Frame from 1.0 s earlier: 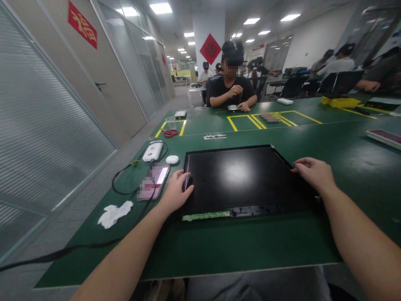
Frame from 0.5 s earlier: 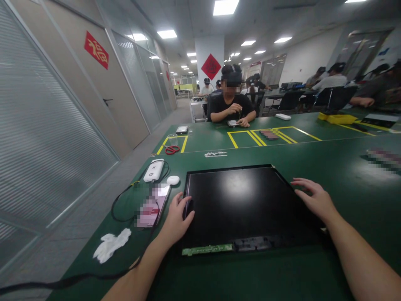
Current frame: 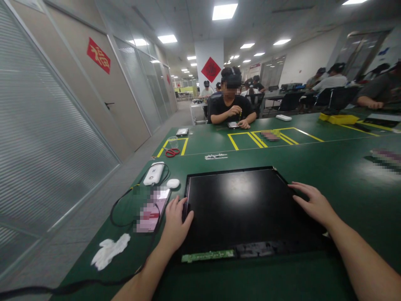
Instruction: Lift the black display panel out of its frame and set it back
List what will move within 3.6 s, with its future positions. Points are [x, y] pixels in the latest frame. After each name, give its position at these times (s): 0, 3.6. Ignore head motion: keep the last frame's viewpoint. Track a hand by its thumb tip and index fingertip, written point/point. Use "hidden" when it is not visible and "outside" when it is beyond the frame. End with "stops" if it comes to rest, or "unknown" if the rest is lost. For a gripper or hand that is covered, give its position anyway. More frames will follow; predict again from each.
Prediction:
black display panel: [244, 202] [241, 195]

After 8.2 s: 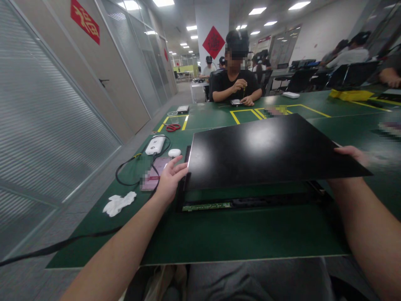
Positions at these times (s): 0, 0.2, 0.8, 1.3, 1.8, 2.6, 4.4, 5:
black display panel: [263, 152] [255, 155] [236, 157] [236, 160] [235, 161] [238, 163] stops
left hand: [189, 168]/[182, 157] [186, 167]/[177, 156] [179, 163]/[168, 156] [178, 166]/[169, 161] [178, 166]/[171, 162] [185, 169]/[177, 165] [188, 168]/[179, 162] [189, 171]/[181, 161]

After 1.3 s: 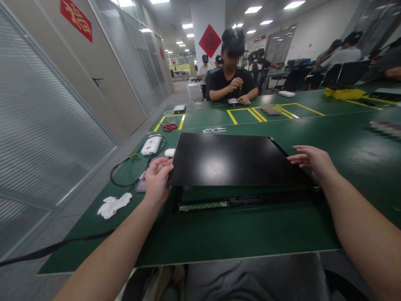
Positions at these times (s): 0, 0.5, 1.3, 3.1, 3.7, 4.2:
left hand: [174, 166]/[165, 161] [174, 167]/[166, 162] [181, 169]/[172, 165] [184, 168]/[175, 162] [185, 171]/[177, 161] [186, 172]/[176, 162]

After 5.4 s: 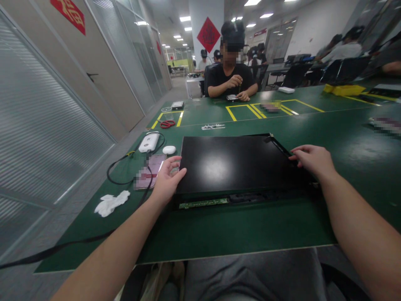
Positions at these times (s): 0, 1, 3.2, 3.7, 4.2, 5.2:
left hand: [188, 170]/[180, 160] [190, 173]/[181, 163] [189, 179]/[187, 168] [188, 179]/[186, 169] [186, 174]/[186, 168] [181, 176]/[182, 161]

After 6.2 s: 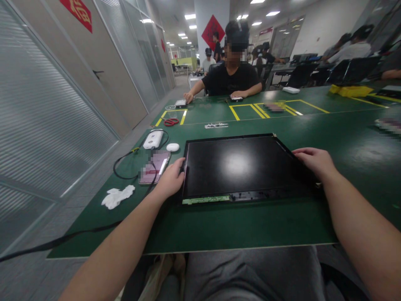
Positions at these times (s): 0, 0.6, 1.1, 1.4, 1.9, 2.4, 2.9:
left hand: [183, 173]/[186, 159] [184, 167]/[181, 156] [187, 166]/[181, 155] [188, 163]/[183, 156] [190, 163]/[190, 155] stops

